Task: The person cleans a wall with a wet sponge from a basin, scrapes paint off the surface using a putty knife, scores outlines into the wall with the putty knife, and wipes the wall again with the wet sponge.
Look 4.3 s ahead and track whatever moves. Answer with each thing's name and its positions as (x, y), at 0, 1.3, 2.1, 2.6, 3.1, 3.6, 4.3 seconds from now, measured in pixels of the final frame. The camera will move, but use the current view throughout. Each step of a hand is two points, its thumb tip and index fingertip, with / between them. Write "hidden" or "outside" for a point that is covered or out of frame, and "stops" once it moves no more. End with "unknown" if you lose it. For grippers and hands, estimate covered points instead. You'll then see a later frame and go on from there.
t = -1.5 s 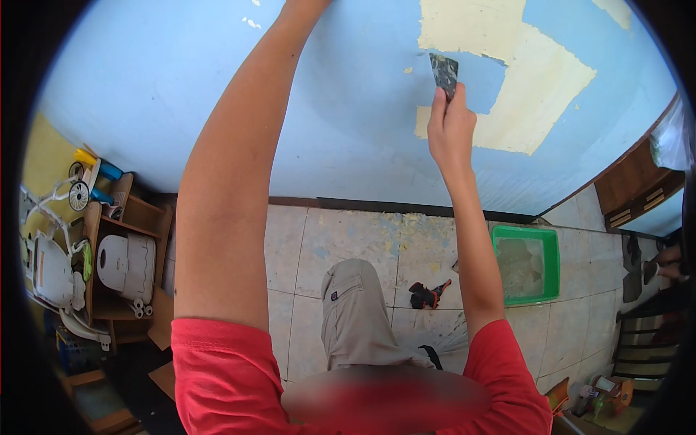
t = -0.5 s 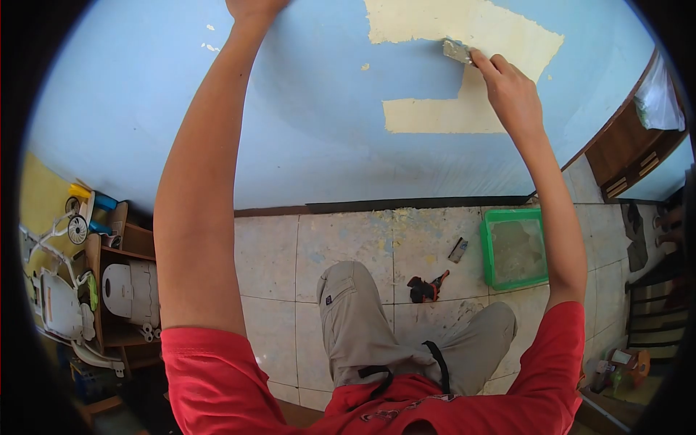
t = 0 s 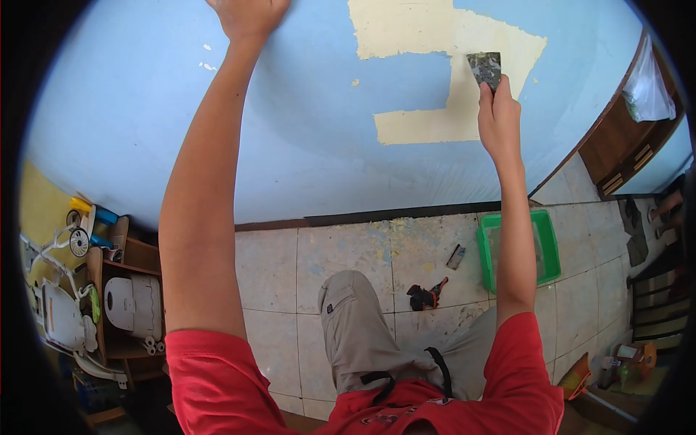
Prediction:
metal putty knife: (486, 71) (466, 65) (434, 91) (458, 315) (460, 315) (465, 309) (494, 287)
left hand: outside outside outside (469, 143)/(493, 112) (497, 181)/(500, 163) (424, 291)/(423, 274) (416, 312)/(419, 303)
right hand: (485, 83)/(489, 84) (487, 84)/(479, 74) (442, 124)/(446, 110) (455, 310)/(455, 310) (455, 321)/(458, 318) (461, 315)/(460, 315) (494, 292)/(484, 303)

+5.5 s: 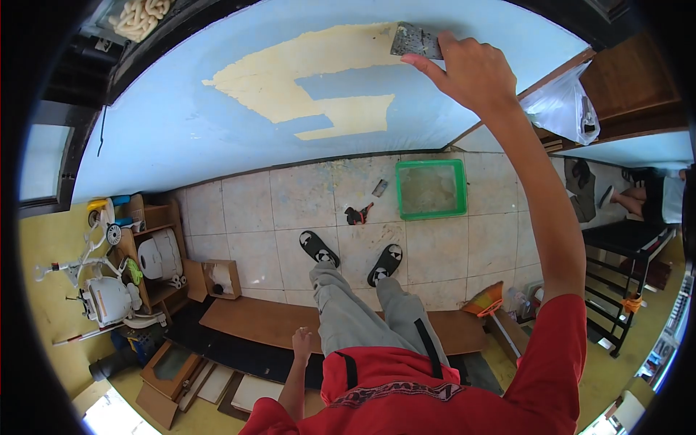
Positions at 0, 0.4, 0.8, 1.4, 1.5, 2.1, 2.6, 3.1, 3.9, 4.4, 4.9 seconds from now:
metal putty knife: (419, 42) (435, 43) (469, 43) (435, 46) (431, 57) (421, 99) (401, 76) (392, 72) (392, 58) (390, 44) (452, 297)
left hand: (309, 333)/(307, 328) (307, 330)/(302, 324) (308, 321)/(303, 315) (325, 314)/(316, 306) (325, 313)/(316, 305) (329, 288)/(326, 286) (387, 71)/(396, 78) (380, 68)/(383, 72) (382, 53)/(380, 58) (375, 43)/(380, 49) (274, 306)/(281, 307)
right hand: (410, 62)/(455, 57) (423, 61)/(466, 62) (459, 53)/(474, 75) (440, 56)/(428, 77) (437, 62)/(426, 84) (431, 92)/(412, 116) (408, 75)/(400, 96) (401, 69)/(390, 83) (405, 52)/(390, 79) (401, 43)/(386, 74) (447, 301)/(446, 302)

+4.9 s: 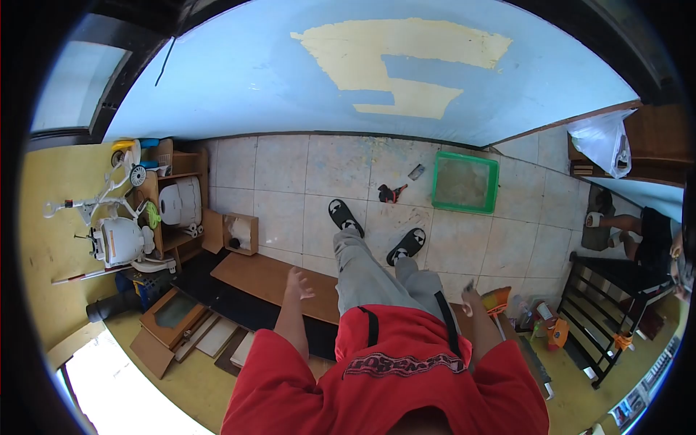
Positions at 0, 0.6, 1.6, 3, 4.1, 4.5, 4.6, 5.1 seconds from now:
metal putty knife: (469, 289) (479, 218) (417, 249) (312, 193) (317, 196) (304, 177) (291, 166) (167, 101)
black and orange sponge cloth: (390, 194) (390, 194) (390, 194) (455, 181) (460, 189) (465, 201) (469, 198) (444, 171)
left hand: (298, 267)/(303, 269) (264, 290)/(281, 287) (240, 280)/(241, 277) (305, 203)/(306, 189) (307, 204)/(308, 193) (296, 188)/(295, 182) (287, 178)/(287, 171) (172, 108)/(170, 109)
right hand: (463, 292)/(462, 293) (475, 231)/(476, 233) (414, 258)/(419, 260) (452, 182)/(458, 178) (455, 183)/(460, 186) (471, 197)/(467, 196) (474, 194)/(471, 192) (450, 166)/(446, 163)

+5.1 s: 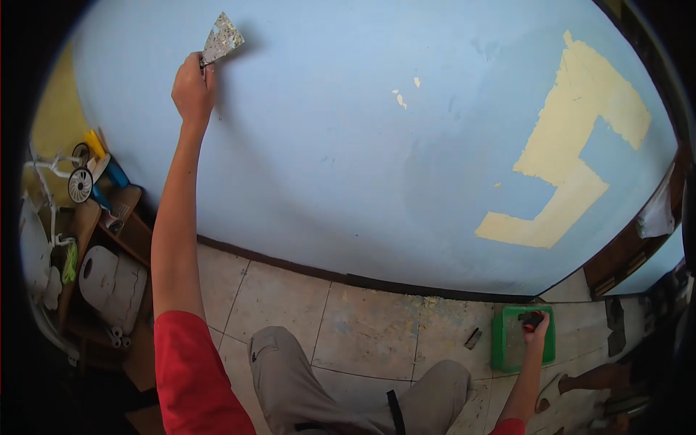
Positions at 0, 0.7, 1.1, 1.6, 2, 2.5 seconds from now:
metal putty knife: (220, 41) (228, 62) (212, 57) (207, 40) outside (202, 3)
black and orange sponge cloth: (530, 320) outside (523, 52) (502, 81) (371, 106) (457, 109)
left hand: (211, 63)/(207, 61) (209, 68)/(203, 66) (204, 66)/(199, 64) (199, 58)/(195, 61) (204, 16)/(198, 23) (201, 19)/(196, 27)
right hand: (544, 309)/(538, 308) outside (462, 2)/(487, 12) (459, 43)/(482, 49) (364, 105)/(362, 101) (430, 98)/(436, 88)

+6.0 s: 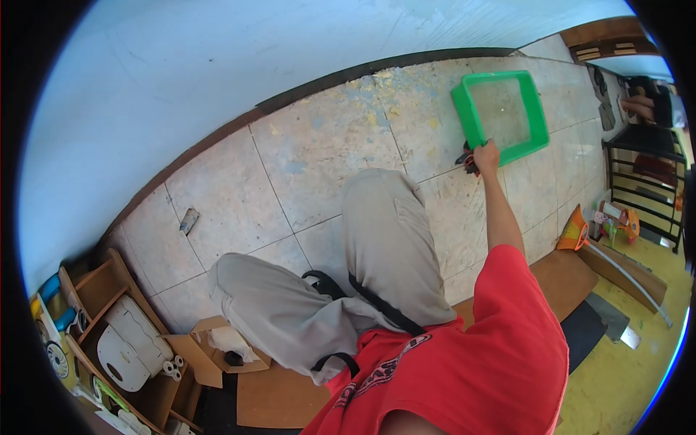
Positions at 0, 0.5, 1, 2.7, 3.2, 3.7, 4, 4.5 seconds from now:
black and orange sponge cloth: hidden hidden hidden hidden hidden hidden (452, 155) (441, 118)

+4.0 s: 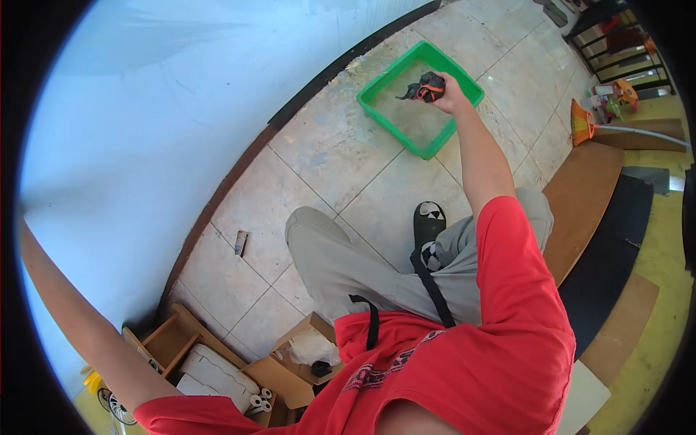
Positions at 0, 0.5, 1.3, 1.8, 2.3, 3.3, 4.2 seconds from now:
black and orange sponge cloth: (425, 88) (396, 60) hidden hidden hidden hidden hidden
right hand: (434, 70)/(424, 76) (410, 37)/(396, 42) unknown

